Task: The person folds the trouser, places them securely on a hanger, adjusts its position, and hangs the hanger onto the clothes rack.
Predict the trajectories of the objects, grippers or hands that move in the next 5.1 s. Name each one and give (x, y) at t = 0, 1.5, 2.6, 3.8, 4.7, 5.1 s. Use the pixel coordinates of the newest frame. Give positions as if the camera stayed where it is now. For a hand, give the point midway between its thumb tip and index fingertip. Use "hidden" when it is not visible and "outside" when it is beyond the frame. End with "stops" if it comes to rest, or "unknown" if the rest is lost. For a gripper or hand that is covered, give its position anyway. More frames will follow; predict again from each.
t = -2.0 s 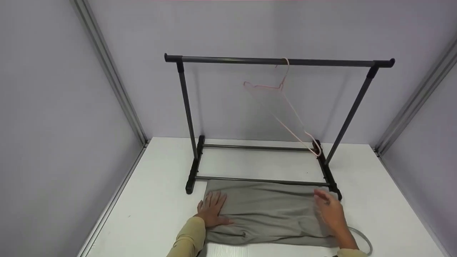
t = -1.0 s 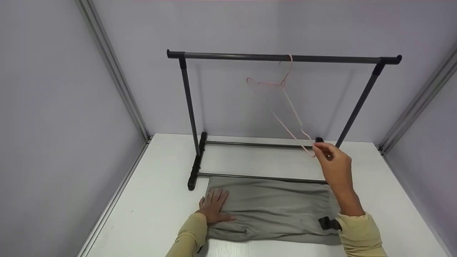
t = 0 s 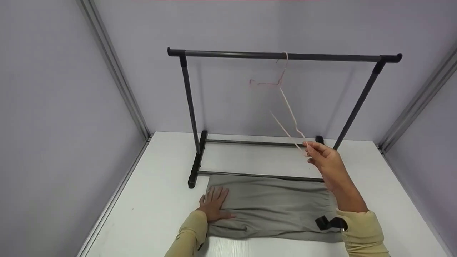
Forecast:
pink wire hanger: (281, 109) (279, 175) (296, 197) (289, 199) (282, 200) (279, 200)
right hand: (305, 146) (303, 222) (288, 245) (307, 219) (296, 203) (291, 202)

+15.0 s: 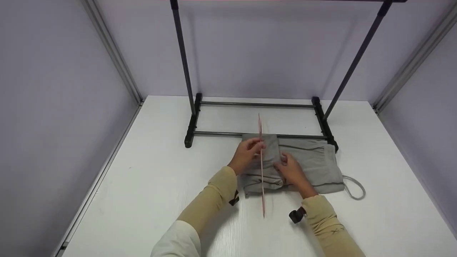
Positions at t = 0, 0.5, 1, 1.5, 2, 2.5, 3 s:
grey trousers: (287, 163) (288, 165) (289, 161) (302, 154) (317, 158) (314, 170) hidden
pink wire hanger: (261, 158) (258, 159) (260, 163) (270, 165) (272, 166) (274, 168) hidden
left hand: (261, 142) (257, 142) (260, 143) (266, 146) (266, 148) (269, 150) unknown
right hand: (277, 157) (271, 151) (276, 128) (311, 112) (346, 128) (340, 157) unknown

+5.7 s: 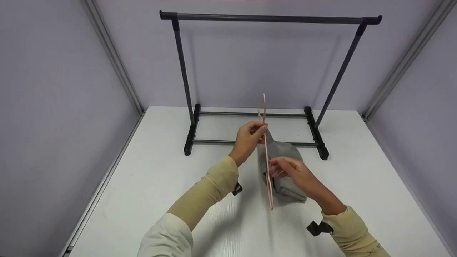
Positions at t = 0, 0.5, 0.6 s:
grey trousers: (281, 168) (254, 156) hidden
pink wire hanger: (266, 148) (268, 124) hidden
left hand: (266, 127) (269, 95) unknown

